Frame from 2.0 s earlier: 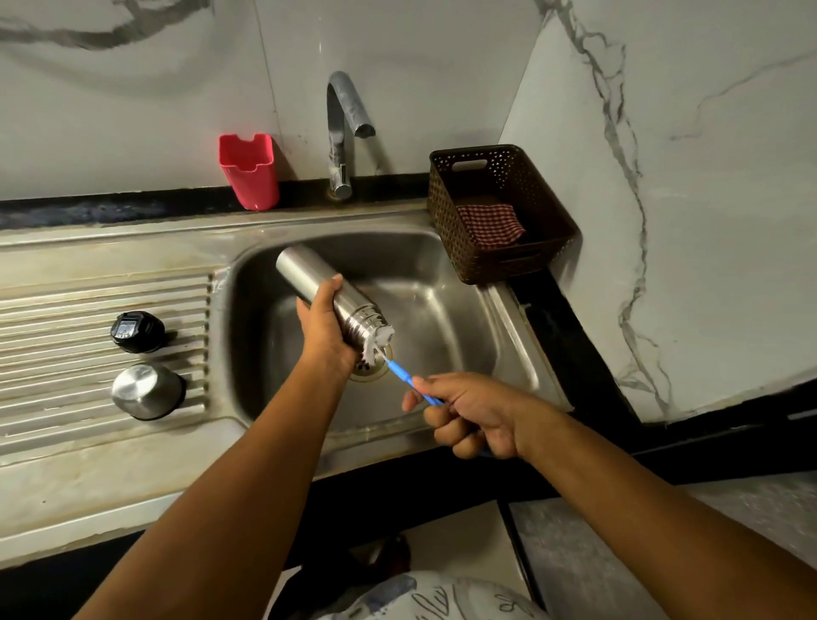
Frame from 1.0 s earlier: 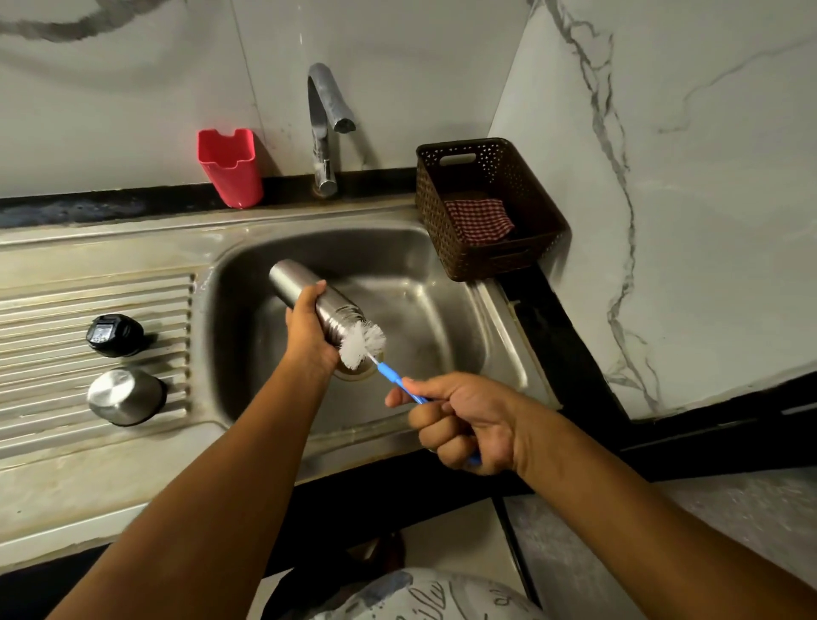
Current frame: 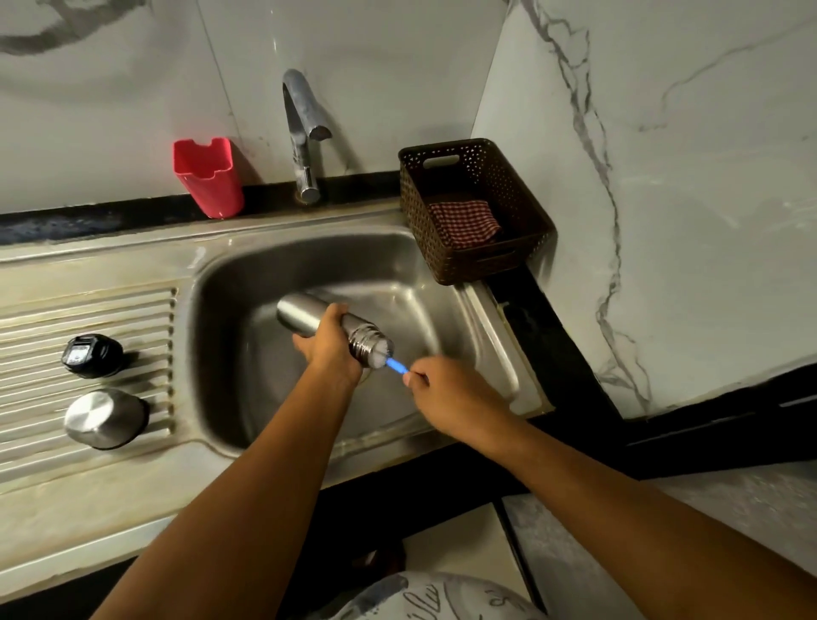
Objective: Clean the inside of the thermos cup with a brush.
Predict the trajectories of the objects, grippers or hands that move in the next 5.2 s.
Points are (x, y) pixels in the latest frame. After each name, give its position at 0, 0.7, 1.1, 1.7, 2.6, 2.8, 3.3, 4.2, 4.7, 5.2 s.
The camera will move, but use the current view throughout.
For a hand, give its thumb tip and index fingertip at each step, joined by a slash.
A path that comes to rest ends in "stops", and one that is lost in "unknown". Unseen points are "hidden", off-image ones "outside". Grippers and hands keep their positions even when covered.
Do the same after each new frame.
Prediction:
stainless steel thermos bottle: (329, 326) (331, 320) (303, 341) (314, 324) (300, 359) (297, 363) (304, 341) (289, 329) (287, 342) (302, 331)
blue and white bottle brush: (387, 360) (380, 357) (378, 357) (358, 372) (363, 367) (358, 375) (347, 375) (291, 382) (308, 373) (322, 373)
left hand: (346, 304)/(313, 322) (347, 303)/(328, 318) (321, 314)/(287, 343) (324, 309)/(343, 323) (317, 327)/(283, 355) (317, 355)/(305, 359) (311, 317)/(301, 333) (295, 314)/(300, 334) (301, 326)/(294, 337) (313, 304)/(295, 323)
right hand: (406, 371)/(407, 390) (405, 370)/(404, 393) (433, 370)/(424, 359) (389, 399)/(378, 423) (415, 358)/(398, 353) (425, 377)/(408, 369) (381, 389)/(371, 408) (324, 409)/(307, 435) (388, 387)/(358, 351) (351, 392)/(340, 406)

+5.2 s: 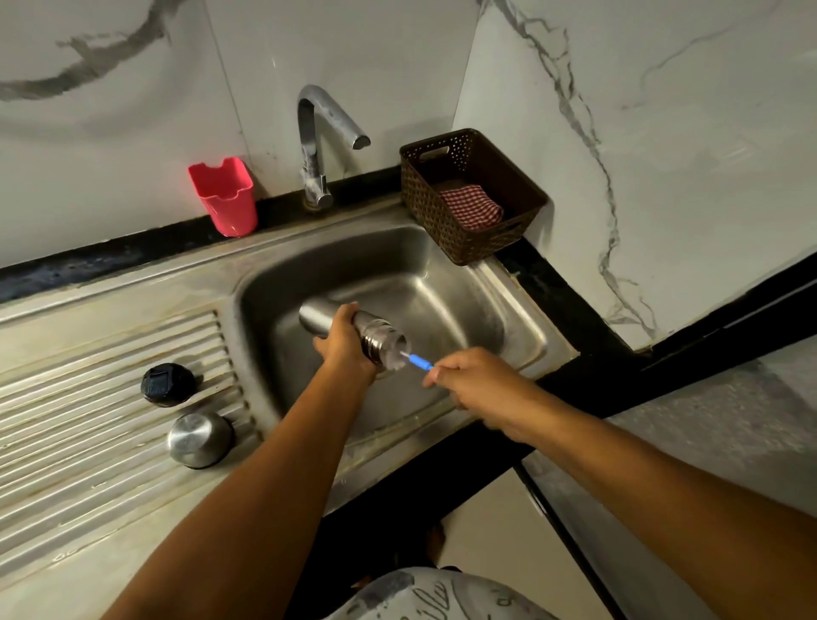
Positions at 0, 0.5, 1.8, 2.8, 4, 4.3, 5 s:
stainless steel thermos bottle: (350, 329) (352, 307) (343, 319) (366, 328) (359, 304) (354, 309) (393, 311)
blue and white bottle brush: (403, 355) (388, 348) (397, 370) hidden (478, 366) (518, 362) (530, 321)
left hand: (360, 301)/(336, 323) (362, 290)/(375, 315) (353, 302)/(326, 319) (382, 314)/(352, 322) (376, 290)/(340, 305) (374, 291)/(332, 317) (388, 296)/(406, 301)
right hand: (435, 365)/(424, 380) (408, 370)/(386, 385) (433, 393)/(421, 404) (418, 365)/(422, 372) (499, 372)/(520, 402) (542, 366)/(562, 394) (560, 332)/(561, 351)

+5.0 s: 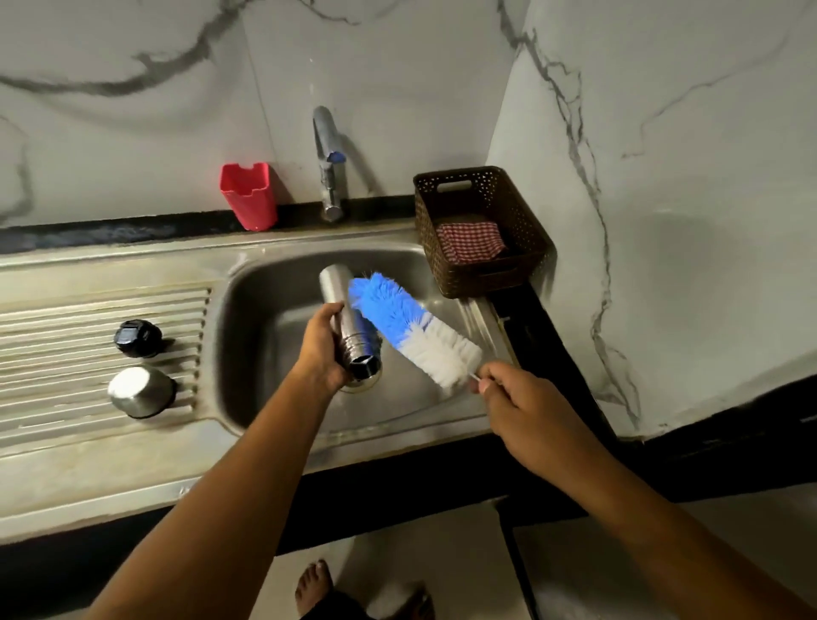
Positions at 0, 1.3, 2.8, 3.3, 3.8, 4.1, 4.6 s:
stainless steel thermos bottle: (349, 322) (299, 345) (315, 336) (326, 338) (319, 336) (324, 350) (319, 338)
blue and white bottle brush: (452, 359) (327, 367) (342, 333) (360, 331) (344, 344) (340, 345) (347, 338)
left hand: (346, 307)/(366, 316) (294, 314)/(325, 326) (306, 303)/(337, 328) (319, 305)/(348, 333) (306, 297)/(342, 322) (319, 318)/(343, 332) (312, 310)/(341, 320)
right hand: (481, 380)/(477, 401) (343, 398)/(341, 416) (353, 365)/(346, 379) (366, 362)/(359, 375) (355, 379)/(348, 390) (347, 375)/(347, 382) (353, 375)/(354, 371)

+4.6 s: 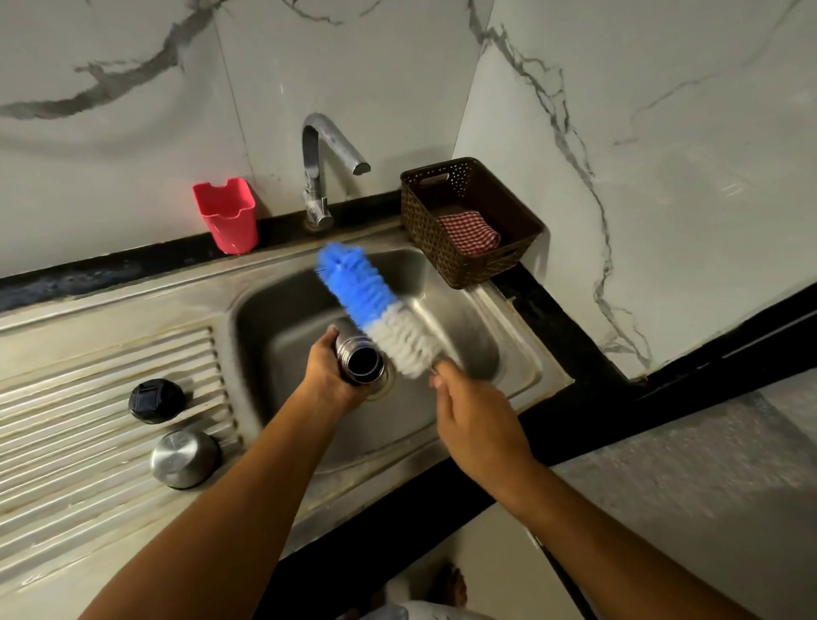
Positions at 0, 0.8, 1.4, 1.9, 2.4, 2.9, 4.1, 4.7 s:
stainless steel thermos bottle: (356, 354) (335, 332) (324, 346) (350, 350) (353, 348) (324, 340) (329, 344) (315, 343)
blue and white bottle brush: (415, 349) (467, 348) (429, 359) (399, 346) (396, 344) (437, 325) (403, 358) (440, 362)
left hand: (344, 328)/(374, 331) (353, 312)/(345, 335) (355, 320)/(359, 338) (349, 324)/(369, 334) (344, 319)/(372, 332) (339, 326)/(338, 336) (326, 323)/(345, 339) (330, 323)/(328, 345)
right hand: (436, 383)/(428, 379) (489, 374)/(480, 390) (448, 386)/(447, 401) (429, 374)/(426, 368) (428, 369)/(424, 358) (465, 348)/(459, 363) (407, 387)/(398, 391) (460, 395)/(450, 410)

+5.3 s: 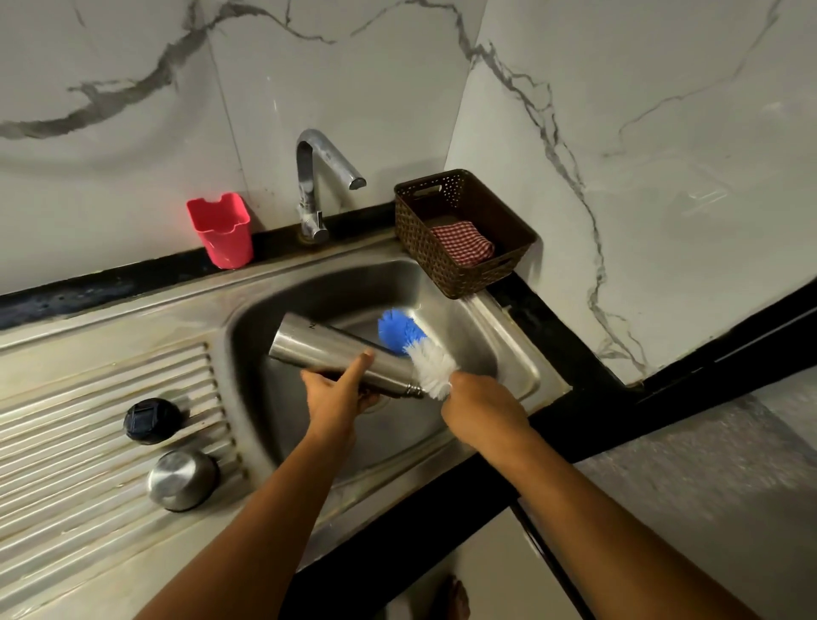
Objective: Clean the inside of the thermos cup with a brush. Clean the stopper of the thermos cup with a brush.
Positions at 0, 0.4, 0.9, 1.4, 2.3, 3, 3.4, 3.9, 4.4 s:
stainless steel thermos bottle: (345, 358) (343, 350) (229, 295) (136, 286) (113, 307) (120, 314) stops
blue and white bottle brush: (437, 375) (438, 346) (397, 352) (369, 370) (351, 385) (354, 394) (363, 358) (419, 355) (451, 389)
black thermos stopper: (152, 421) (152, 421) (152, 421) (152, 421) hidden (155, 414) (242, 365) (353, 356) (352, 376)
left hand: (369, 355)/(338, 361) (346, 332)/(351, 350) (193, 294)/(252, 299) (102, 303)/(159, 286) (85, 329)/(167, 327) (190, 408)/(141, 400) (232, 355)/(229, 365) (371, 362)/(363, 350) (387, 375)/(360, 369)
right hand: (455, 396)/(453, 387) (457, 370)/(448, 376) (418, 375)/(408, 391) (394, 387)/(388, 405) (379, 401)/(373, 419) (382, 412)/(376, 431) (384, 385)/(377, 401) (448, 368)/(438, 367) (493, 399)/(473, 386)

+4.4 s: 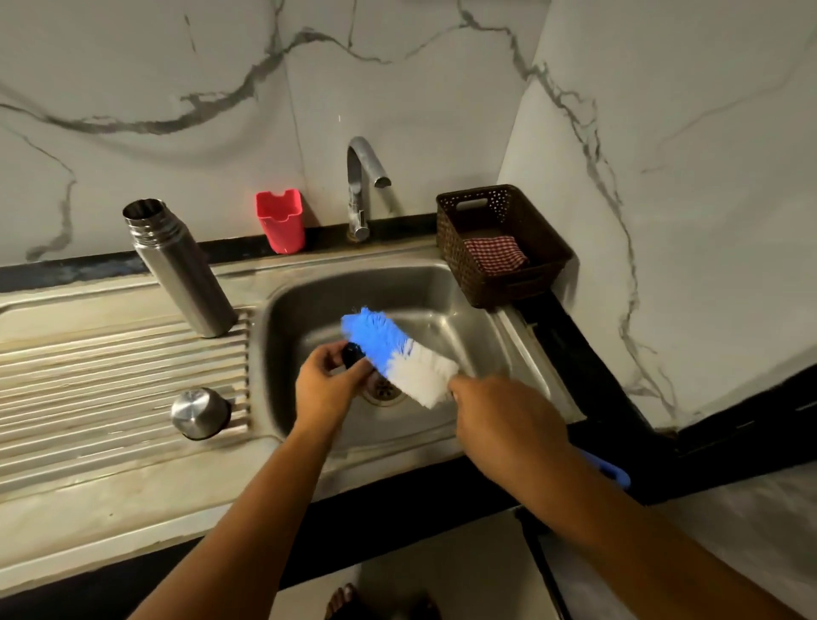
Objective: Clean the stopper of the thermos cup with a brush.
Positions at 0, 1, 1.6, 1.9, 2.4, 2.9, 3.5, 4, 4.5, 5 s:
blue and white bottle brush: (431, 380) (440, 353) (429, 329) (462, 339) (448, 330) (455, 349) (461, 347) (454, 334) (453, 319) (457, 333)
black thermos stopper: (354, 357) (381, 364) (384, 359) (350, 348) (372, 355) (371, 357) (379, 351) (422, 353) (406, 351) (397, 355)
left hand: (382, 360)/(361, 351) (377, 345)/(388, 355) (378, 345)/(387, 352) (366, 352)/(352, 339) (378, 347)/(369, 355) (379, 344)/(377, 355) (385, 352)/(378, 340) (433, 357)/(423, 351) (408, 347)/(407, 358) (398, 346)/(398, 357)
right hand: (468, 396)/(456, 383) (485, 363)/(468, 354) (460, 342)/(454, 345) (490, 350)/(487, 369) (483, 345)/(479, 338) (499, 354)/(487, 346) (489, 354)/(483, 366) (487, 349)/(477, 341) (488, 329)/(481, 324) (486, 342)/(481, 349)

